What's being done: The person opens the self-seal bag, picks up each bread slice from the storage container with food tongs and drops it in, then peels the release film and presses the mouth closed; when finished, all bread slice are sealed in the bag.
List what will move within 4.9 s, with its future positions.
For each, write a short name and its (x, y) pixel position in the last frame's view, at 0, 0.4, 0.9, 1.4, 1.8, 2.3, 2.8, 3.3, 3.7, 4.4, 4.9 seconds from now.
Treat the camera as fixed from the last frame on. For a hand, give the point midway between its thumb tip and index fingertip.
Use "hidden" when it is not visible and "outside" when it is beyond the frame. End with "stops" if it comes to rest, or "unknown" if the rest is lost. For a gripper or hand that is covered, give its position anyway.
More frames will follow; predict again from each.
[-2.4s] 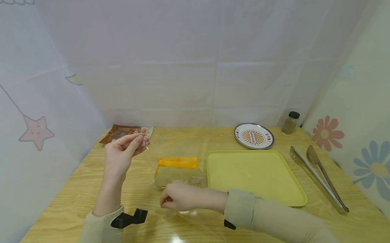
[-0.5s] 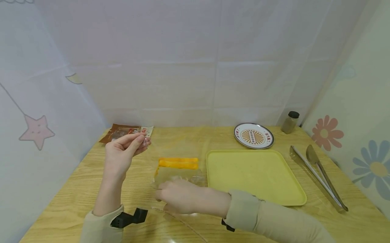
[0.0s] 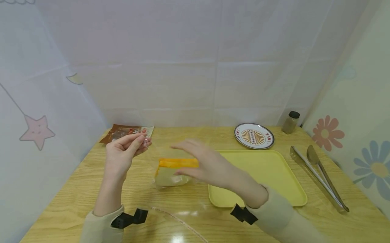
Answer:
left hand: (141, 136) (141, 136) (140, 136) (135, 136) (135, 138) (136, 140) (136, 143) (136, 149) (136, 151) (135, 150) (138, 144)
right hand: (168, 160) (207, 132) (198, 142) (199, 138) (201, 136) (204, 136) (206, 138) (210, 142) (211, 144) (206, 146) (209, 144)

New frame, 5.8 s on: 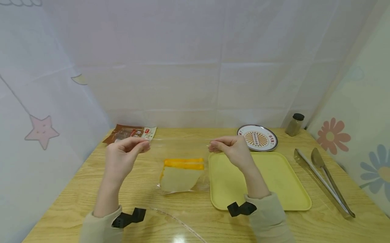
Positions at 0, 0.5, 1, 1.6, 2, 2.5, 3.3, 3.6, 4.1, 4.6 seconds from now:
clear self-seal bag with bread slices: (183, 166) (182, 166) (182, 165) (182, 165) (182, 166) (182, 166) (179, 163) (179, 157) (174, 169) (173, 199)
left hand: (143, 143) (143, 142) (143, 143) (143, 143) (143, 143) (143, 143) (138, 140) (135, 138) (123, 143) (126, 160)
right hand: (206, 143) (204, 146) (183, 144) (152, 147) (151, 147) (173, 146) (205, 140) (204, 133) (204, 141) (205, 160)

